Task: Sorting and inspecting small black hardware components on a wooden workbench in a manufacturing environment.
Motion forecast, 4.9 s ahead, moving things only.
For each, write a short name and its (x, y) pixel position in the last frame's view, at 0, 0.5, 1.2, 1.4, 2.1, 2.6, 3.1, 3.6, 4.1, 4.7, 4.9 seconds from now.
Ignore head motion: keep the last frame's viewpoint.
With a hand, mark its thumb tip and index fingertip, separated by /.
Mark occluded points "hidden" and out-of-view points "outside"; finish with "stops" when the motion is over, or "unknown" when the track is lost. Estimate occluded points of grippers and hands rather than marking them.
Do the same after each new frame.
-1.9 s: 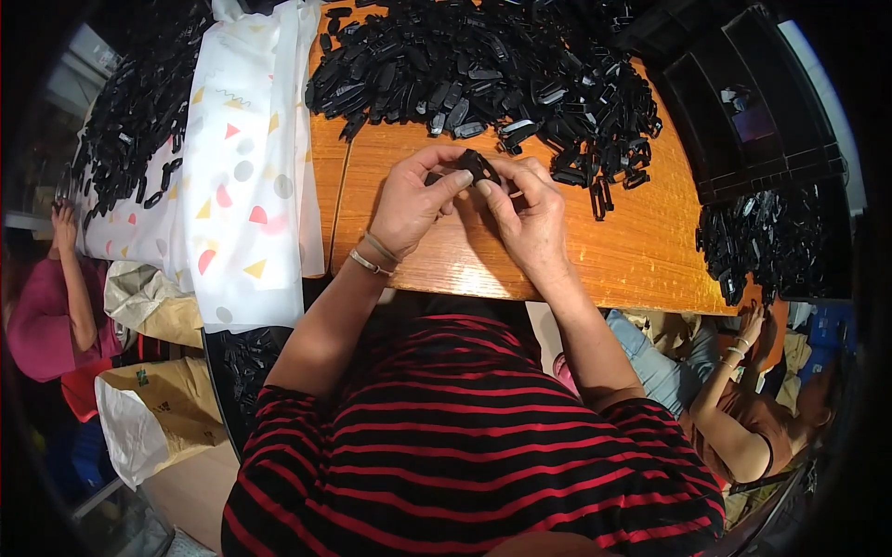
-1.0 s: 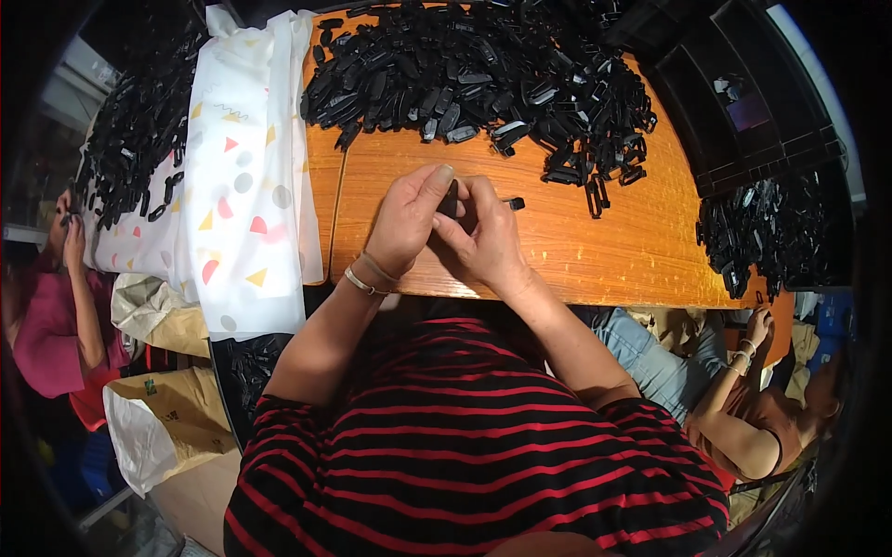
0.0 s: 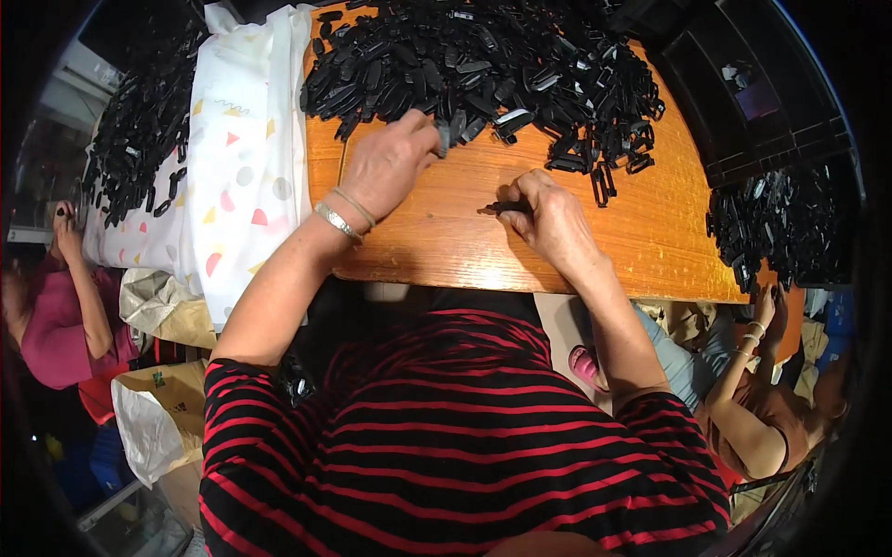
black plastic clip frame: (507, 207) (512, 207) (480, 167) (465, 168) (451, 199) hidden hidden hidden hidden hidden hidden
black plastic clip body: (442, 136) (438, 163) (443, 158) (446, 167) (440, 191) (393, 262) hidden hidden hidden hidden hidden
black plastic clip body: hidden (452, 155) (452, 155) (452, 155) (452, 155) (452, 155) (452, 155) (454, 159) (462, 157) (459, 180) (461, 176)
black plastic clip frame: hidden hidden hidden hidden (564, 166) (564, 166) (562, 165) (516, 189) (500, 196) (481, 153) (480, 179)
left hand: (428, 151)/(431, 145) (432, 158)/(437, 152) (438, 166)/(444, 150) (439, 175)/(447, 157) (437, 189)/(447, 169) (384, 235)/(400, 243) (287, 359)/(280, 351) (442, 161)/(449, 148) (450, 159)/(459, 148) (465, 189)/(472, 167) (456, 186)/(462, 165)
right hand: (508, 214)/(515, 195) (505, 220)/(530, 207) (481, 180)/(490, 171) (469, 186)/(476, 162) (452, 207)/(461, 172) (399, 265)/(393, 218) (560, 175)/(563, 159) (530, 194)/(532, 180) (498, 206)/(499, 188) (485, 158)/(495, 142) (489, 187)/(492, 169)

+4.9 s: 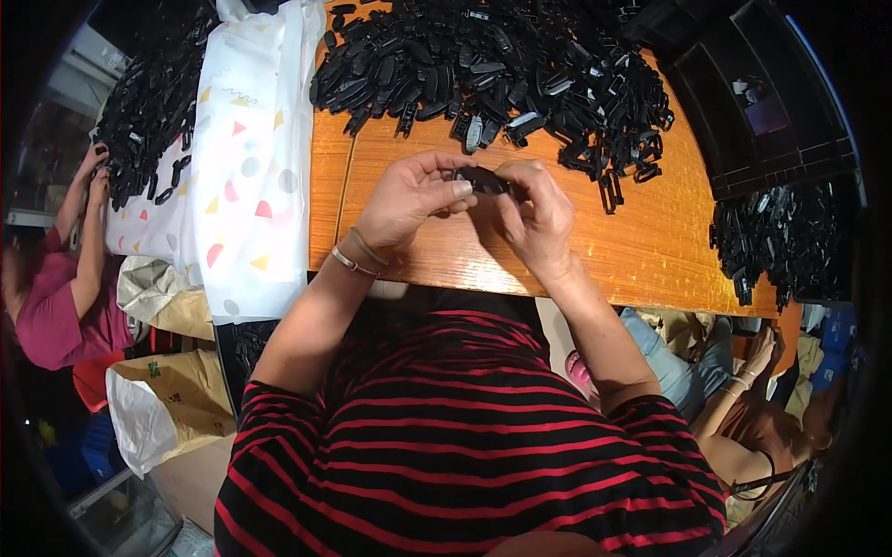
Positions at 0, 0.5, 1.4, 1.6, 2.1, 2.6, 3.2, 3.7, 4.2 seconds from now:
black plastic clip body: (471, 177) (460, 172) (459, 182) (465, 207) (486, 207) hidden hidden hidden hidden
black plastic clip frame: (492, 181) (478, 173) (473, 195) hidden hidden hidden hidden hidden hidden
black plastic clip frame: hidden hidden hidden (609, 192) (609, 192) (597, 185) (548, 188) (532, 211) (522, 178)
black plastic clip body: (474, 132) (474, 132) (474, 132) (474, 132) (474, 132) (475, 128) (499, 173) stops
left hand: (465, 186)/(472, 166) (460, 180)/(468, 160) (466, 193)/(475, 172) (461, 184)/(479, 187) (484, 180)/(496, 205) (469, 133)/(462, 113) (463, 174)/(475, 165) (466, 189)/(479, 168) (481, 183)/(488, 172)
right hand: (498, 190)/(503, 171) (479, 197)/(488, 182) (463, 211)/(480, 180) (452, 222)/(478, 181) (468, 217)/(491, 181) (589, 197)/(601, 189) (535, 200)/(548, 197) (535, 214)/(542, 199) (519, 195)/(524, 178)

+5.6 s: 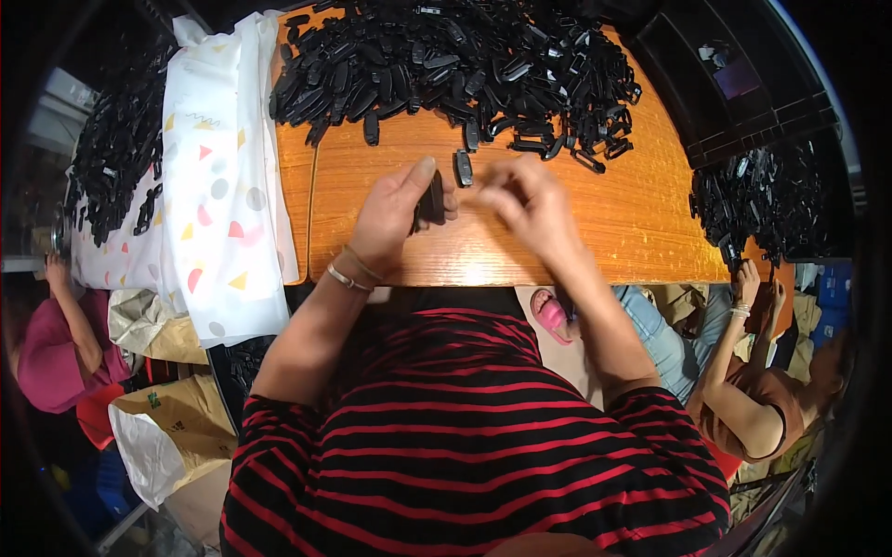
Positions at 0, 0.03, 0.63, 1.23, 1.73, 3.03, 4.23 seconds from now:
black plastic clip body: (432, 199) (431, 194) (445, 199) (452, 192) (456, 232) hidden hidden
black plastic clip body: (463, 168) (463, 168) (463, 168) (463, 168) (463, 168) (472, 157) (448, 207)
black plastic clip frame: hidden hidden (526, 158) (511, 167) (511, 167) (512, 164) (460, 210)
left hand: (426, 162)/(448, 195) (425, 155)/(448, 188) (476, 216)/(464, 190) (473, 211)/(465, 180) (463, 236)/(464, 216) (459, 166)/(461, 152) (426, 189)/(447, 178)
right hand: (483, 193)/(492, 168) (499, 177)/(508, 156) (526, 169)/(541, 163) (449, 217)/(456, 182) (440, 245)/(445, 202) (517, 172)/(526, 157) (431, 224)/(451, 177)

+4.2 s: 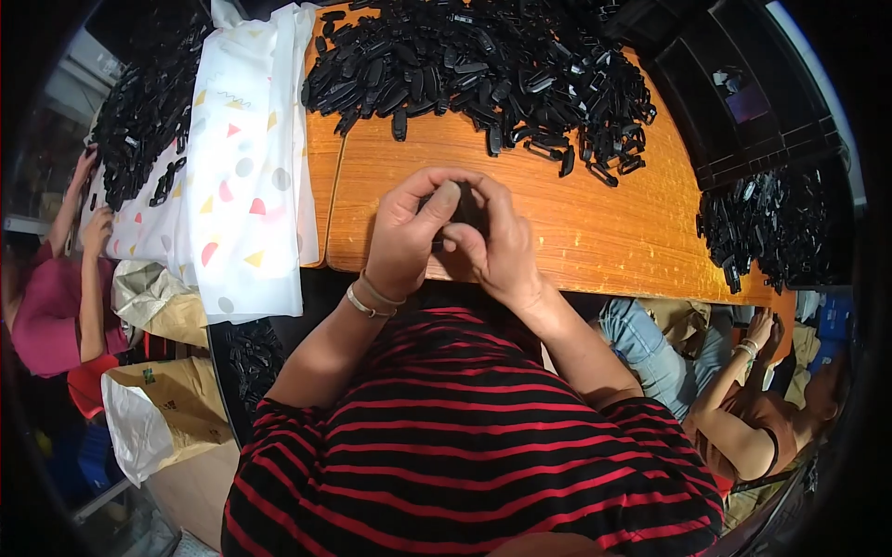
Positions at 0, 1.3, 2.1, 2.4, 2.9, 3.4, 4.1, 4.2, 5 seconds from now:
black plastic clip body: hidden (466, 143) (454, 144) (436, 140) (440, 146) (451, 192) hidden hidden hidden
black plastic clip frame: hidden (497, 153) (475, 140) (459, 145) (457, 150) hidden hidden hidden hidden
black plastic clip body: (399, 125) (399, 125) (399, 125) (399, 125) (399, 125) (399, 125) (403, 121) (400, 120) (414, 139)
black plastic clip frame: hidden hidden hidden hidden hidden (490, 147) (489, 164) (488, 164) (454, 140)
left hand: (449, 184)/(469, 176) (416, 223)/(415, 210) (446, 144)/(450, 130) (440, 150)/(443, 130) (437, 153)/(439, 135) (440, 166)/(453, 173) (411, 125)/(394, 117) (408, 124)/(393, 117) (418, 136)/(416, 129)
right hand: (450, 220)/(472, 176) (503, 161)/(522, 157) (477, 153)/(482, 134) (462, 158)/(468, 142) (456, 162)/(462, 142) (432, 202)/(456, 158) (512, 169)/(507, 148) (511, 170)/(510, 149) (466, 164)/(481, 157)

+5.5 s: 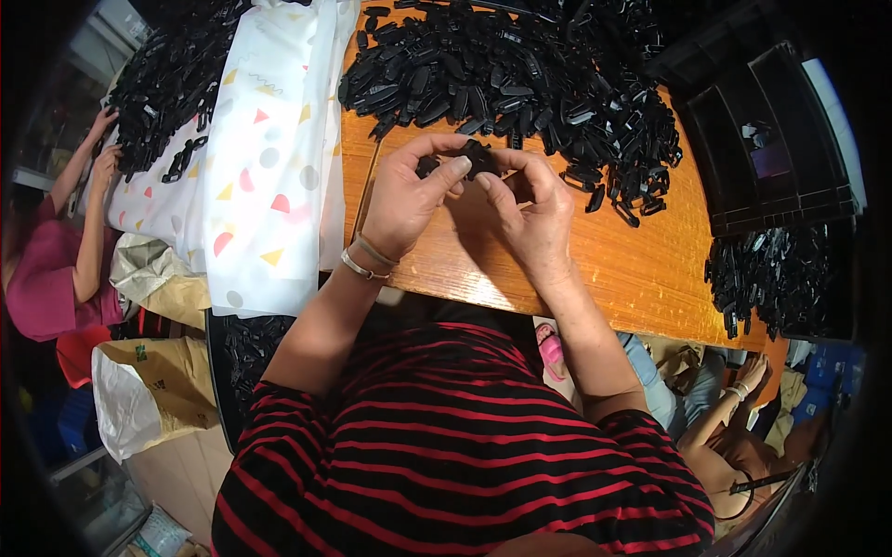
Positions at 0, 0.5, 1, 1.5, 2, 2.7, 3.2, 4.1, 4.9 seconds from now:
black plastic clip body: (470, 155) (465, 174) (464, 196) hidden hidden hidden hidden hidden hidden
black plastic clip frame: (485, 162) (479, 178) hidden hidden hidden hidden hidden hidden hidden
black plastic clip body: hidden hidden (492, 158) (490, 159) (477, 154) (478, 161) (477, 174) hidden hidden
black plastic clip frame: hidden hidden (521, 188) (510, 188) (506, 159) (497, 168) (490, 184) hidden hidden
black plastic clip frame: (542, 207) (542, 207) (542, 207) (542, 207) (542, 207) (542, 207) (542, 207) (532, 212) (518, 198)
left hand: (465, 163)/(466, 144) (462, 172)/(473, 155) (459, 167)/(475, 177) (478, 159)/(485, 147) (485, 171)/(487, 149) (475, 175)/(475, 152) (475, 176)/(478, 155) (295, 324)/(294, 326) (385, 125)/(373, 110)
right hand: (485, 176)/(496, 153) (463, 192)/(487, 158) (464, 208)/(473, 175) (520, 196)/(510, 171) (503, 173)/(512, 150) (491, 180)/(502, 158) (474, 193)/(497, 161) (526, 225)/(535, 198) (524, 194)/(530, 182)

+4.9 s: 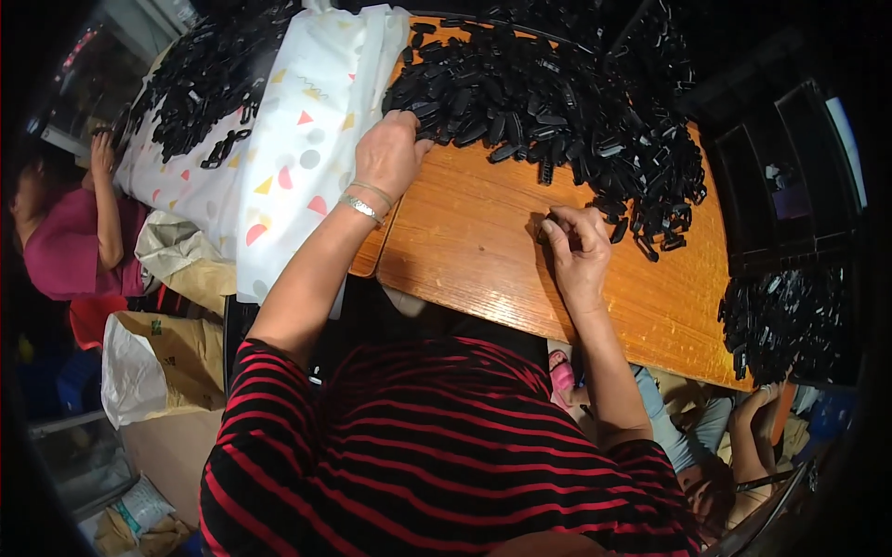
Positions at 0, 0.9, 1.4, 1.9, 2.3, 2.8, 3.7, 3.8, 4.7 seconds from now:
black plastic clip frame: (545, 226) (528, 236) (510, 203) (509, 203) (515, 199) (506, 220) hidden hidden hidden
black plastic clip body: hidden (459, 189) (494, 197) (493, 199) (500, 195) (493, 205) hidden hidden hidden
black plastic clip body: hidden (502, 154) (502, 154) (502, 154) (502, 154) (502, 154) (553, 147) (554, 147) (509, 220)
black plastic clip piece: hidden hidden hidden hidden hidden hidden (583, 162) (577, 164) (556, 201)
left hand: (424, 141)/(414, 125) (465, 204)/(455, 175) (500, 216)/(499, 186) (488, 203)/(498, 183) (492, 200)/(504, 180) (493, 212)/(507, 198) (536, 170)/(550, 166) (529, 171)/(543, 168) (491, 219)/(505, 205)
right hand: (551, 221)/(557, 211) (539, 252)/(547, 236) (503, 211)/(516, 199) (507, 214)/(512, 197) (510, 215)/(516, 197) (494, 231)/(509, 205) (582, 174)/(590, 151) (578, 181)/(584, 158) (548, 211)/(569, 198)

